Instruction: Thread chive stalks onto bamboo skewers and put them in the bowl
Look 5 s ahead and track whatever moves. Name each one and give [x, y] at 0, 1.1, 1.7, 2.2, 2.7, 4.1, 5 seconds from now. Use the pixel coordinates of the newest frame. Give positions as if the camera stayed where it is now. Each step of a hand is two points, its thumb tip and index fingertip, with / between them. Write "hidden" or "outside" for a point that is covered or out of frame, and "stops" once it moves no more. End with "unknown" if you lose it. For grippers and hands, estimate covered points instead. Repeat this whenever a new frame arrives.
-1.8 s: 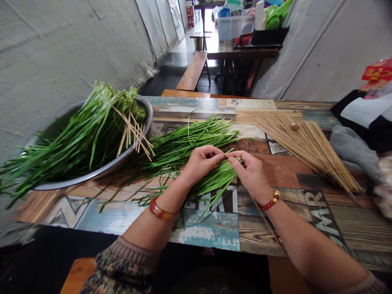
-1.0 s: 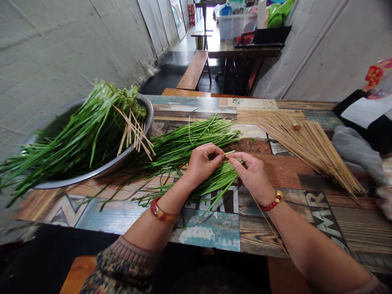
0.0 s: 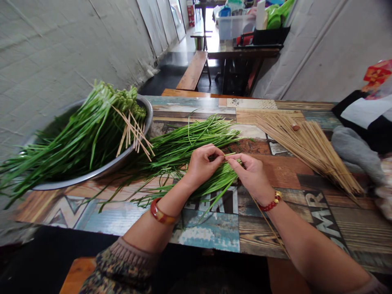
left hand: [223, 157]/[224, 160] [223, 157]/[225, 160] [224, 158]/[225, 161] [226, 160]/[230, 164] [229, 163]/[231, 166] [224, 134]/[223, 135] [231, 154]/[227, 155]
right hand: [229, 160]/[225, 159] [230, 161]/[226, 160] [230, 161]/[230, 152] [231, 159]/[233, 158] unknown

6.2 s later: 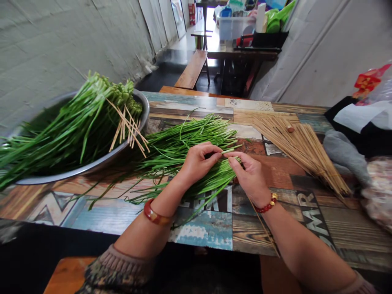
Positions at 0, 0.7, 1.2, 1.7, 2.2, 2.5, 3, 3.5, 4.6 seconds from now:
left hand: [222, 154]/[225, 156] [222, 157]/[224, 159] [224, 160]/[226, 163] [221, 160]/[226, 158] [221, 159]/[224, 153] [217, 147]/[219, 147] [226, 144]/[227, 143] [225, 153]/[225, 152] [221, 157]/[222, 161]
right hand: [230, 159]/[224, 157] [230, 160]/[229, 151] [229, 160]/[230, 154] [238, 154]/[229, 157] [232, 155]/[228, 161] [233, 153]/[229, 162] [232, 152]/[228, 159] [230, 157]/[225, 159] [227, 163]/[224, 162]

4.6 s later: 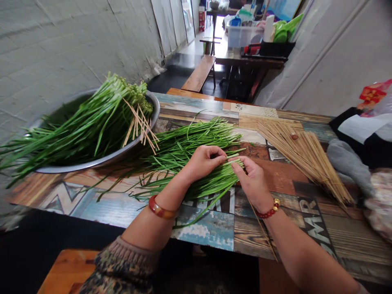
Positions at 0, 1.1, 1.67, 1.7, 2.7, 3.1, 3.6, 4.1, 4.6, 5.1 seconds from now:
bamboo skewer: [253, 210] [255, 211] [255, 211] [255, 211] [255, 211] [255, 212] [255, 212] [244, 170] [244, 163] [256, 166]
small bunch of chive stalks: [213, 182] [214, 182] [214, 182] [214, 182] [214, 182] [213, 182] [214, 182] [209, 175] [208, 172] [217, 182]
left hand: [226, 159]/[227, 162] [227, 159]/[227, 163] [228, 159]/[227, 163] [228, 159]/[227, 163] [226, 161]/[226, 165] [225, 161]/[226, 165] [228, 162]/[228, 166] [225, 155]/[217, 160] [230, 152]/[225, 149] [248, 156]/[231, 161]
right hand: [232, 164]/[228, 163] [233, 165]/[227, 161] [233, 165]/[227, 161] [233, 165]/[227, 161] [233, 165]/[233, 155] [233, 165]/[233, 153] [234, 163]/[233, 157] [240, 159]/[233, 167] [241, 161]/[235, 166] [250, 160]/[245, 168]

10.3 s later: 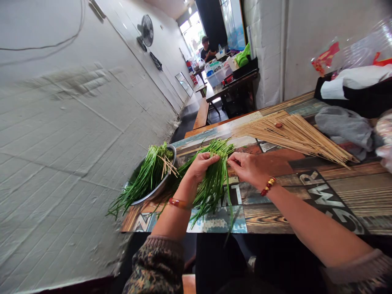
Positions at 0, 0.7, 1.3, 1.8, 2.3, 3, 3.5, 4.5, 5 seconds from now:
bamboo skewer: [230, 161] [230, 160] [231, 160] [232, 161] [234, 163] [244, 183] [249, 197] [250, 193] [248, 192]
small bunch of chive stalks: [212, 181] [212, 180] [212, 181] [213, 181] [213, 183] [210, 178] [215, 181] [222, 180] [221, 181]

